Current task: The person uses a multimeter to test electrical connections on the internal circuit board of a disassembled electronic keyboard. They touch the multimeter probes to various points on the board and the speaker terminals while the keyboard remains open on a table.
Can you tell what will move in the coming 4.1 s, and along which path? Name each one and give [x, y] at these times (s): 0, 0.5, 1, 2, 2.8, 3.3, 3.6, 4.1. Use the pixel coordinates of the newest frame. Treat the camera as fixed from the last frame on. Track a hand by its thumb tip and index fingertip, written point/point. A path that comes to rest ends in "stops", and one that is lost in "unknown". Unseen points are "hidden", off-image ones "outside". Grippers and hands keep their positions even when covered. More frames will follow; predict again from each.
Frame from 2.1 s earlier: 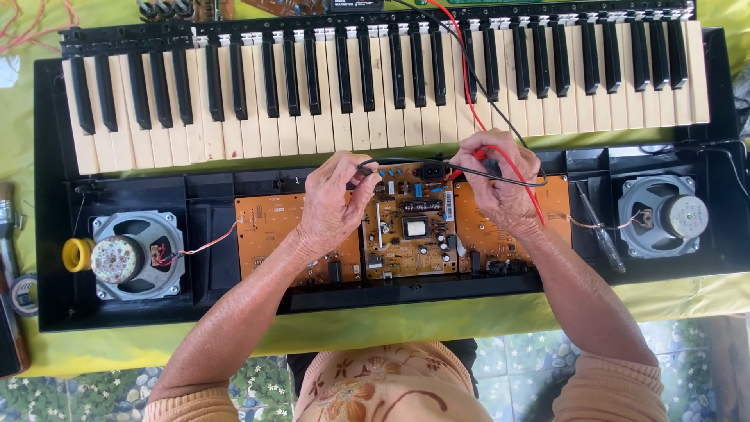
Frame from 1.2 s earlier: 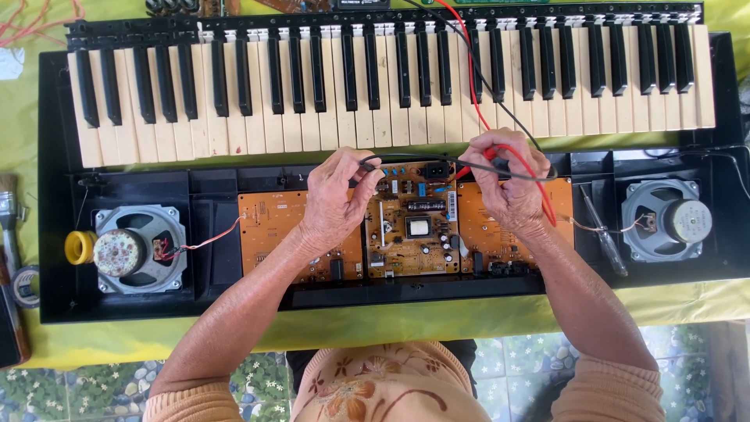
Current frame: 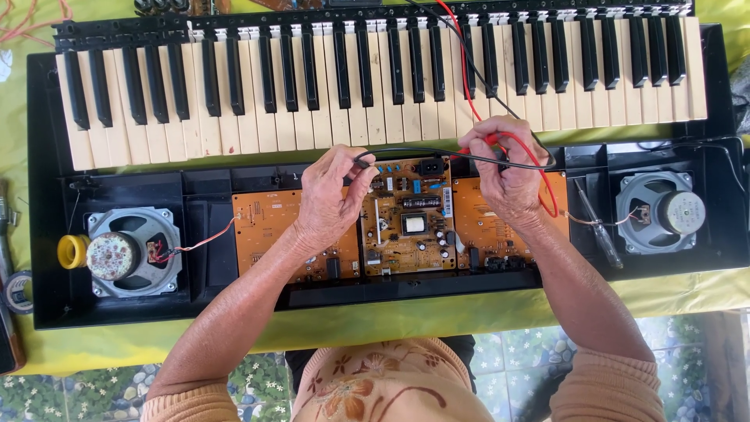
red multimeter probe: [473, 148] [474, 147] [477, 145] [476, 147] [473, 149] [472, 149] [477, 148] [472, 163]
right hand: [478, 134]/[482, 128] [478, 133]/[483, 129] [477, 133]/[480, 129] [478, 132]/[481, 128] [481, 131]/[487, 128] [483, 132]/[488, 127] [483, 131]/[488, 127] [468, 147]/[473, 142]

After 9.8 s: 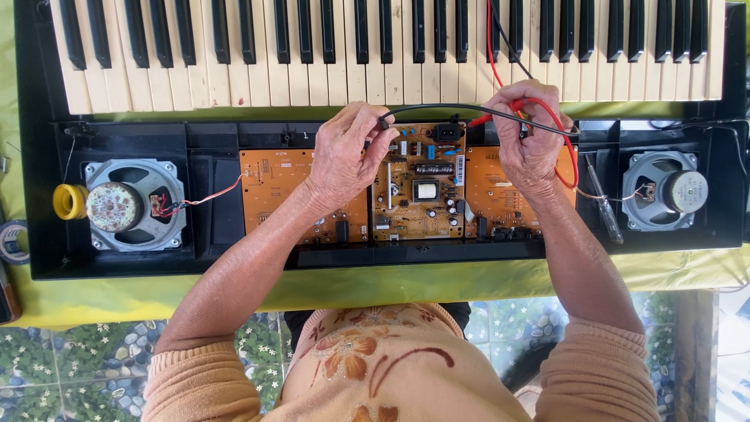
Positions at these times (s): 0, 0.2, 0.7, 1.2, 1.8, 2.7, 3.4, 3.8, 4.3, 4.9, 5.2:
right hand: [506, 97]/[513, 94] [501, 97]/[509, 93] [502, 98]/[509, 93] [487, 103]/[500, 92] [486, 104]/[500, 96] [481, 102]/[495, 98] [479, 102]/[493, 95] [478, 105]/[490, 96] [475, 107]/[486, 99] stops

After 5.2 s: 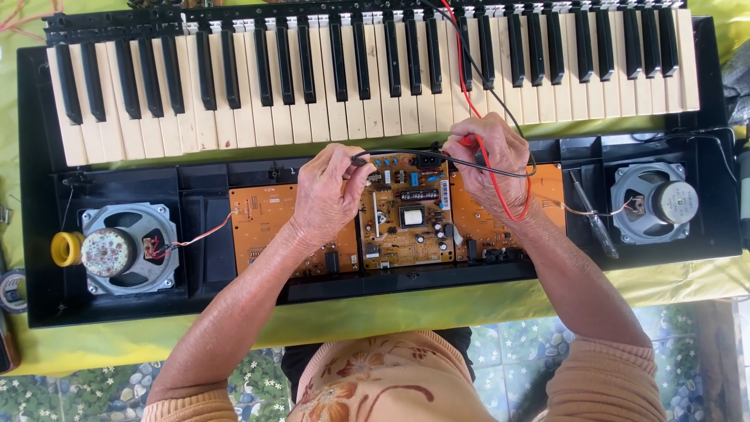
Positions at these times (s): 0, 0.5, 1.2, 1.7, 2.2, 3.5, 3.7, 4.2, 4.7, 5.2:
red multimeter probe: [464, 142] [467, 138] [478, 133] [466, 135] [457, 130] [457, 117] [467, 113] [465, 115] [460, 129] [451, 136]
black multimeter probe: [354, 164] [352, 163] [351, 161] [352, 162] [352, 161] [370, 144] [371, 141] [368, 141] [405, 174] [401, 171]
left hand: [367, 162]/[365, 159] [368, 162]/[365, 158] [367, 161]/[366, 158] [366, 161]/[364, 158] [368, 161]/[366, 158] [375, 151]/[372, 151] [378, 149]/[371, 147] [373, 150]/[370, 146] [412, 185]/[416, 183] [409, 180]/[408, 182]
right hand: [448, 137]/[455, 129] [451, 136]/[458, 128] [458, 132]/[463, 120] [450, 133]/[456, 124] [442, 129]/[449, 115] [447, 117]/[448, 111] [452, 115]/[456, 108] [451, 117]/[457, 108] [458, 122]/[455, 112] [447, 134]/[449, 117]

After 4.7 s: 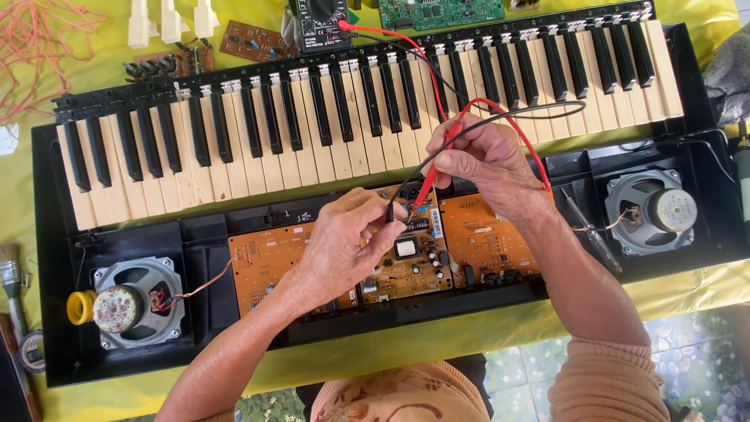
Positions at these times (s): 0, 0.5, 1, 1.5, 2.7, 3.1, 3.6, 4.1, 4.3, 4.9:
red multimeter probe: [436, 166] [427, 175] [427, 173] [429, 175] [433, 172] [434, 179] [460, 144] [426, 192] [408, 218] [465, 145]
black multimeter probe: [389, 213] [385, 211] [383, 211] [381, 209] [381, 207] [383, 205] [352, 190] [377, 186] [388, 190] [307, 170]
left hand: [396, 223]/[400, 221] [393, 219]/[393, 221] [393, 218]/[391, 223] [391, 216]/[389, 222] [392, 212]/[387, 218] [395, 212]/[395, 216] [369, 195]/[374, 189] [390, 195]/[400, 189] [409, 197]/[409, 190] [311, 169]/[321, 163]
right hand: [433, 161]/[430, 151] [422, 174]/[424, 157] [419, 171]/[423, 155] [426, 167]/[428, 153] [417, 186]/[419, 157] [402, 214]/[399, 185] [435, 175]/[431, 155] [414, 228]/[402, 214] [403, 249]/[398, 242] [447, 161]/[447, 161]

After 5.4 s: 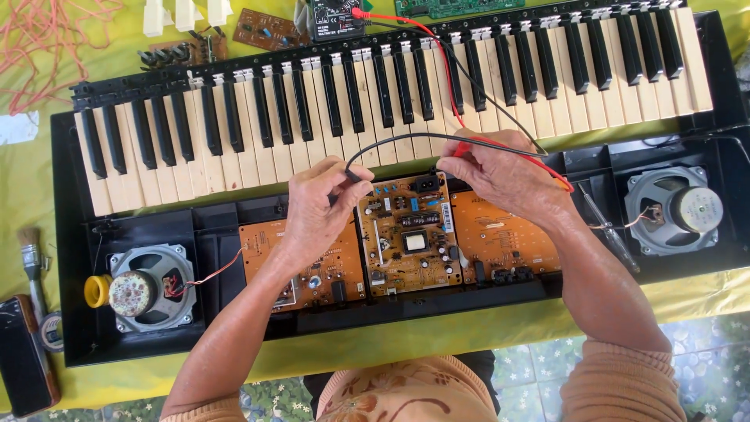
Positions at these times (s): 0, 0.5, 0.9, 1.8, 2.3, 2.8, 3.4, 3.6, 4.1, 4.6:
red multimeter probe: [461, 150] [459, 156] [459, 156] [461, 156] [449, 169] [466, 150] [459, 152] stops
right hand: [442, 162]/[447, 164] [443, 161]/[445, 166] [444, 162]/[446, 168] [445, 167]/[453, 171] [436, 175]/[444, 180] [447, 161]/[453, 165] stops

